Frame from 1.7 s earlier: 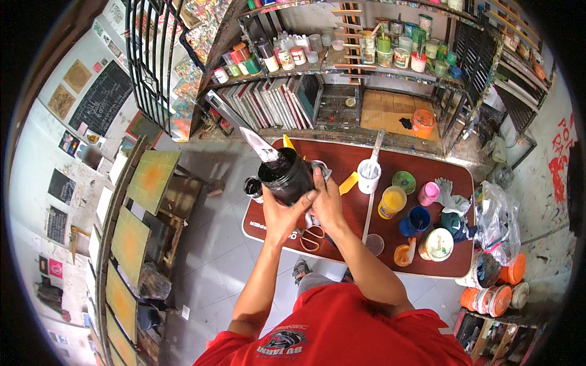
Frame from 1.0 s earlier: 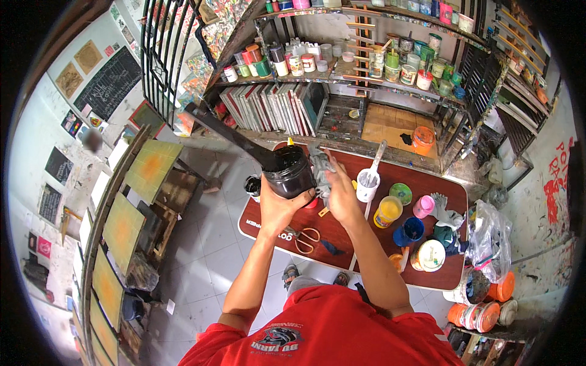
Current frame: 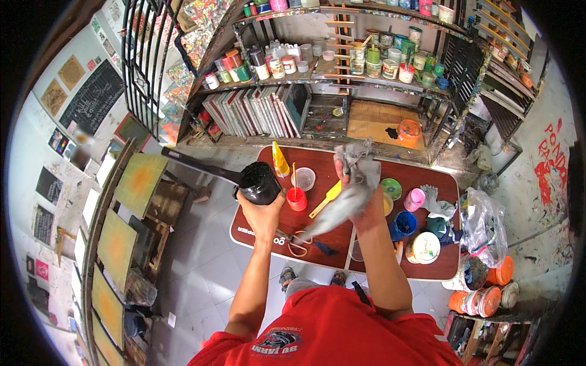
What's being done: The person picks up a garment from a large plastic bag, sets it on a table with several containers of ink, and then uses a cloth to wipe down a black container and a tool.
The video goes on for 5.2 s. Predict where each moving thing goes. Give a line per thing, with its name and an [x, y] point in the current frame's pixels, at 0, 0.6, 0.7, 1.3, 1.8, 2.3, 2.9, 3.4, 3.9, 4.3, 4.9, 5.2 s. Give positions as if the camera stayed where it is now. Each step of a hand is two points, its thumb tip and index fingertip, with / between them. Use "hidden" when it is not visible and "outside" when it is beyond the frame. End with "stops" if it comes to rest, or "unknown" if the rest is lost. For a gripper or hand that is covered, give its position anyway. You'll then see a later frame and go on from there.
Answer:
black ink jar with spatula: [259, 184] [276, 188] [280, 188] [281, 185] [286, 181] [288, 184] [288, 189] [290, 184] [294, 183] [280, 189] [269, 191] [257, 199]
grey stained rag: [353, 183] [344, 180] [342, 179] [309, 182] [313, 193] [320, 195] [316, 203] [286, 209] [283, 209] [368, 186] [385, 222] [441, 264]
left hand: [284, 191]/[255, 182] [301, 197]/[266, 184] [303, 198]/[267, 185] [300, 189]/[277, 182] [304, 195]/[276, 181] [313, 195]/[275, 184] [311, 202]/[277, 188] [294, 203]/[273, 190] [301, 203]/[275, 190] [305, 196]/[267, 187] [293, 199]/[259, 188] [278, 205]/[251, 196]
right hand: [362, 165]/[352, 150] [345, 178]/[352, 170] [339, 172]/[344, 173] [298, 190]/[311, 185] [303, 205]/[317, 200] [321, 201]/[326, 188] [319, 215]/[322, 203] [292, 227]/[293, 215] [299, 222]/[303, 210] [381, 185]/[372, 177] [393, 229]/[394, 213] [438, 267]/[439, 260]

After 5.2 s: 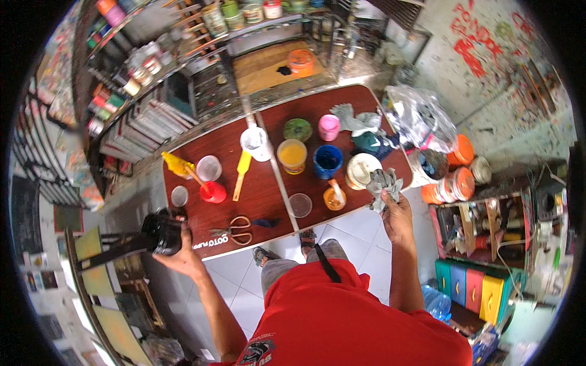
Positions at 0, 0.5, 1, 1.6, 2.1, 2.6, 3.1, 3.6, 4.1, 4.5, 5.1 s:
black ink jar with spatula: [163, 233] [175, 222] [160, 250] [162, 281] [165, 293] [166, 303] [169, 307] [169, 310] [176, 304] [176, 311] [153, 352]
grey stained rag: [384, 187] [335, 201] [278, 243] [273, 254] [271, 289] [266, 300] [294, 268] [285, 259] [277, 266] [279, 261] [279, 262]
left hand: [182, 226]/[158, 233] [203, 214]/[168, 220] [195, 232]/[156, 237] [198, 257]/[159, 256] [203, 266]/[161, 262] [201, 274]/[159, 271] [205, 275]/[163, 275] [205, 279]/[163, 277] [212, 272]/[168, 270] [214, 278]/[172, 277] [184, 345]/[152, 303]
right hand: [382, 191]/[380, 182] [345, 196]/[332, 184] [279, 221]/[264, 228] [284, 256]/[271, 252] [262, 302]/[268, 289] [278, 292]/[256, 283] [307, 267]/[284, 255] [296, 268]/[284, 252] [280, 267]/[279, 252] [281, 258]/[273, 240] [287, 246]/[270, 249]

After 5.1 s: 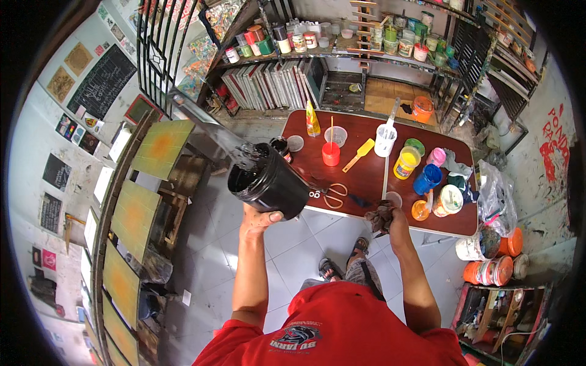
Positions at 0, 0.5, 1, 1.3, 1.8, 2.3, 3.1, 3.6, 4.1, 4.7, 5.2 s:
black ink jar with spatula: [269, 183] [300, 143] [337, 69] [342, 79] [339, 104] [336, 112] stops
grey stained rag: [380, 218] [388, 247] [398, 246] [402, 259] [369, 271] [375, 260] [384, 249] [387, 249] [399, 255] [406, 251] [407, 191]
red ink cup with stick: [331, 154] [331, 154] [331, 154] [331, 154] [331, 154] [331, 154] [332, 152] [340, 153] [363, 114] stops
left hand: [282, 215]/[272, 167] [314, 169]/[296, 144] [342, 90]/[328, 74] [344, 96]/[338, 87] [344, 121]/[333, 108] [343, 130]/[335, 118] [340, 167]/[316, 149] [350, 166]/[323, 149] [369, 123]/[349, 115] [366, 137]/[348, 130] [368, 155]/[348, 141]
right hand: [395, 206]/[379, 204] [395, 237]/[391, 233] [407, 237]/[399, 235] [414, 250]/[404, 249] [388, 263]/[379, 268] [394, 253]/[386, 255] [403, 239]/[396, 241] [404, 239]/[398, 239] [417, 246]/[410, 246] [420, 244]/[417, 243] [407, 188]/[413, 184]

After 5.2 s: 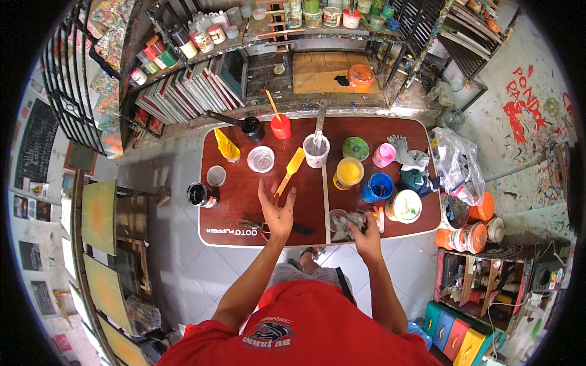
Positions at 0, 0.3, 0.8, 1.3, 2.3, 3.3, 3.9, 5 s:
grey stained rag: [349, 224] [325, 234] [313, 298] [430, 264] [446, 246] hidden hidden hidden
orange spray bottle: [376, 220] [376, 220] [376, 220] [376, 220] [376, 220] [377, 232] [368, 256] [361, 268]
left hand: [293, 193]/[264, 180] [297, 213]/[265, 196] [335, 252]/[298, 238] [433, 255]/[425, 232] [432, 244]/[422, 227] [375, 235]/[369, 235] [337, 220]/[336, 217] [338, 221]/[340, 205]
right hand: [348, 223]/[355, 211] [327, 229]/[335, 217] [316, 299]/[326, 287] [424, 271]/[432, 264] [455, 240]/[452, 241] [389, 257]/[397, 233] [362, 246]/[362, 233] [341, 252]/[339, 241]

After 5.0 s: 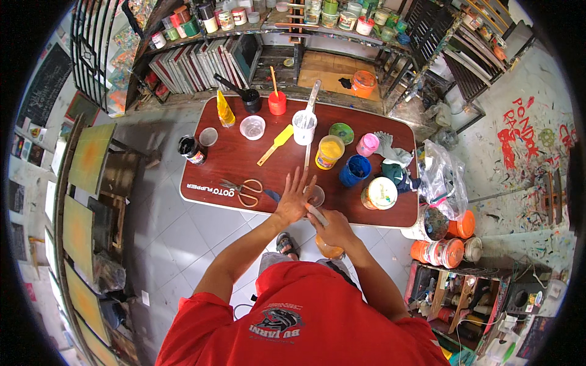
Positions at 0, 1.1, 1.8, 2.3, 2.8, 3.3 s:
orange spray bottle: [327, 238] [341, 199] stops
left hand: [312, 190]/[316, 173] [293, 170]/[288, 161] [312, 182]/[316, 167] [321, 163]/[327, 163] [387, 187]/[389, 200] [444, 176]/[451, 192]
right hand: [310, 216]/[310, 208] [321, 211]/[335, 193] [316, 163]/[319, 151] [309, 197]/[316, 172] [377, 223]/[384, 203] [439, 216]/[449, 195]

